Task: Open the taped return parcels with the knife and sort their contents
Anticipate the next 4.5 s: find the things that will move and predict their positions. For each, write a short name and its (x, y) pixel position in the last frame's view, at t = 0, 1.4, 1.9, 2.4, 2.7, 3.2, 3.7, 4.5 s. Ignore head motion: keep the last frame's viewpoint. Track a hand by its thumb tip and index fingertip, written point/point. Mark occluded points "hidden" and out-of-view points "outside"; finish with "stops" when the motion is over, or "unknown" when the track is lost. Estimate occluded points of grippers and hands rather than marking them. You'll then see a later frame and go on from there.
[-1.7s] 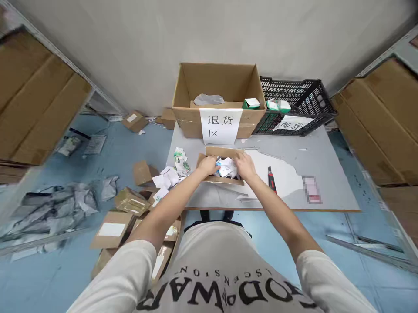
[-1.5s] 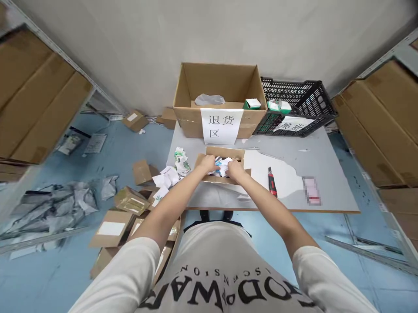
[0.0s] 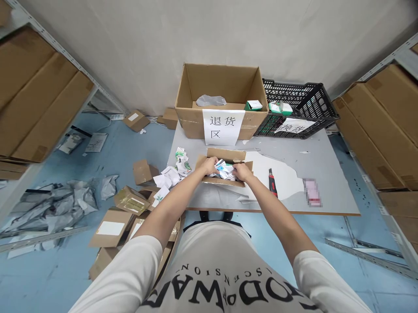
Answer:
wad of crumpled packing paper: (225, 170) (164, 172) (172, 164) (157, 144) hidden hidden hidden hidden
pile of crumpled paper scraps: (172, 175) (172, 175) (169, 182) (154, 155) hidden hidden hidden hidden
small crumpled white paper: hidden hidden (188, 157) (188, 157) (189, 157) (186, 158) (165, 161) (162, 159)
left hand: (219, 175)/(219, 165) (173, 178)/(165, 176) (198, 201)/(207, 192) (166, 169)/(168, 168) (187, 166)/(189, 161) (195, 169)/(195, 156) (180, 166)/(172, 156) (202, 161)/(201, 154)
right hand: (234, 173)/(233, 172) (171, 164)/(169, 162) (201, 171)/(194, 156) (238, 183)/(235, 174) (236, 174)/(232, 170) (230, 175)/(234, 160) (233, 180)/(235, 167) (211, 174)/(210, 163)

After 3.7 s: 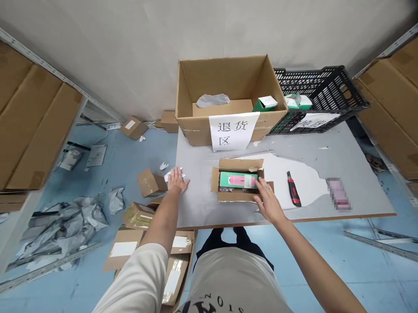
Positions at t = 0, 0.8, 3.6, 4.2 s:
small open cardboard parcel: (240, 180) (242, 178) (225, 171) (225, 171)
green and pink product box: (238, 181) (242, 180) (327, 176) (286, 198)
left hand: (189, 179)/(179, 169) (217, 180)/(215, 169) unknown
right hand: (255, 197)/(256, 181) (226, 188)/(223, 175) (336, 201)/(322, 182) (292, 213)/(282, 200)

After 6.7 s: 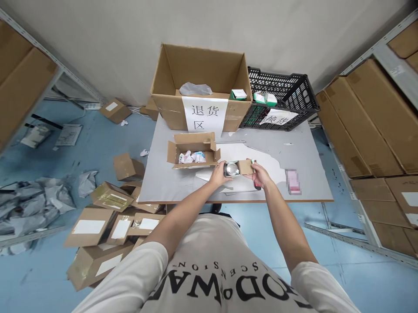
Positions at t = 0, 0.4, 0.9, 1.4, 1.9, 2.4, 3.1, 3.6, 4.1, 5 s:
light blue flask with steel lid: (231, 169) (232, 170) (229, 169) (229, 168) (233, 169) (233, 171) (233, 171) (235, 173) (238, 165) (245, 155)
right hand: (250, 166)/(246, 160) (249, 166)/(253, 155) (229, 174)/(233, 164) (231, 174)/(233, 164) (234, 174)/(235, 165) (237, 175)/(235, 169) (238, 179)/(233, 170) (239, 179)/(236, 171) (249, 168)/(245, 161) (259, 159)/(253, 145)

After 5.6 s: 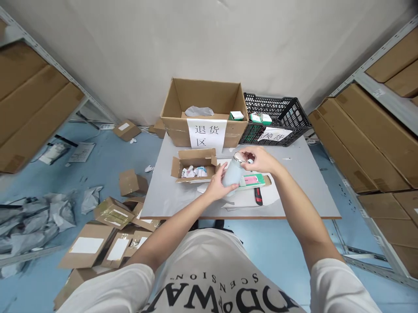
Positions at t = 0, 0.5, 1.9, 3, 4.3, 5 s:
green and pink product box: (251, 181) (251, 181) (251, 181) (251, 181) (251, 181) (257, 174)
light blue flask with steel lid: (233, 171) (219, 182) (220, 185) (222, 183) (226, 185) (279, 198)
left hand: (236, 187)/(226, 164) (218, 188)/(217, 175) (221, 195)/(217, 182) (211, 185)/(221, 186) (220, 198)/(225, 191) (248, 191)/(248, 174)
right hand: (244, 165)/(240, 160) (236, 157)/(226, 157) (224, 175)/(224, 173) (231, 170)/(227, 171) (236, 175)/(231, 173) (285, 196)/(288, 194)

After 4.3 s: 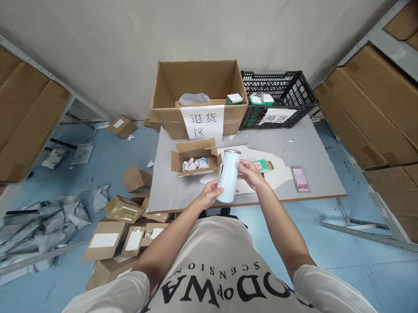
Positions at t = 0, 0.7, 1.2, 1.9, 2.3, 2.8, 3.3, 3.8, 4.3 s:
green and pink product box: (260, 166) (261, 160) (257, 157) (235, 173) (232, 175) (233, 174) (234, 174) (236, 175) (241, 173)
light blue flask with steel lid: (229, 176) (285, 184) (286, 179) (260, 170) (249, 169) (241, 174) (241, 175) (240, 177) (242, 172)
left hand: (224, 190)/(228, 182) (252, 178)/(251, 161) (248, 174)/(246, 160) (238, 186)/(235, 174) (236, 186)/(234, 173) (236, 186)/(235, 173) (237, 185)/(235, 174) (237, 186)/(235, 174) (239, 171)/(240, 166)
right hand: (238, 165)/(233, 163) (291, 181)/(295, 178) (291, 178)/(294, 173) (264, 179)/(275, 164) (249, 176)/(257, 162) (243, 179)/(245, 170) (242, 181)/(245, 174) (242, 176)/(244, 177) (244, 173)/(246, 171)

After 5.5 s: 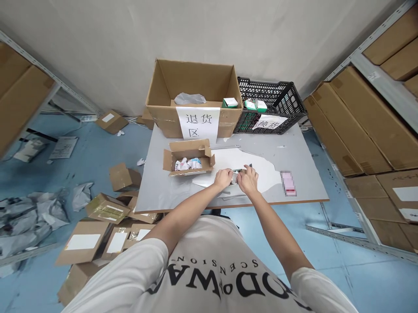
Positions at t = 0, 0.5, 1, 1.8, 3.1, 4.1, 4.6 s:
green and pink product box: (235, 177) (234, 178) (235, 178) (231, 178) hidden (276, 101) (273, 103)
left hand: (232, 172)/(233, 175) (230, 173)/(232, 175) (234, 190)/(229, 171) (231, 187)/(228, 170) (210, 195)/(208, 181) (219, 188)/(219, 175) (238, 149)/(236, 135)
right hand: (239, 175)/(238, 177) (238, 171)/(238, 174) (252, 173)/(251, 172) (228, 186)/(229, 173) unknown

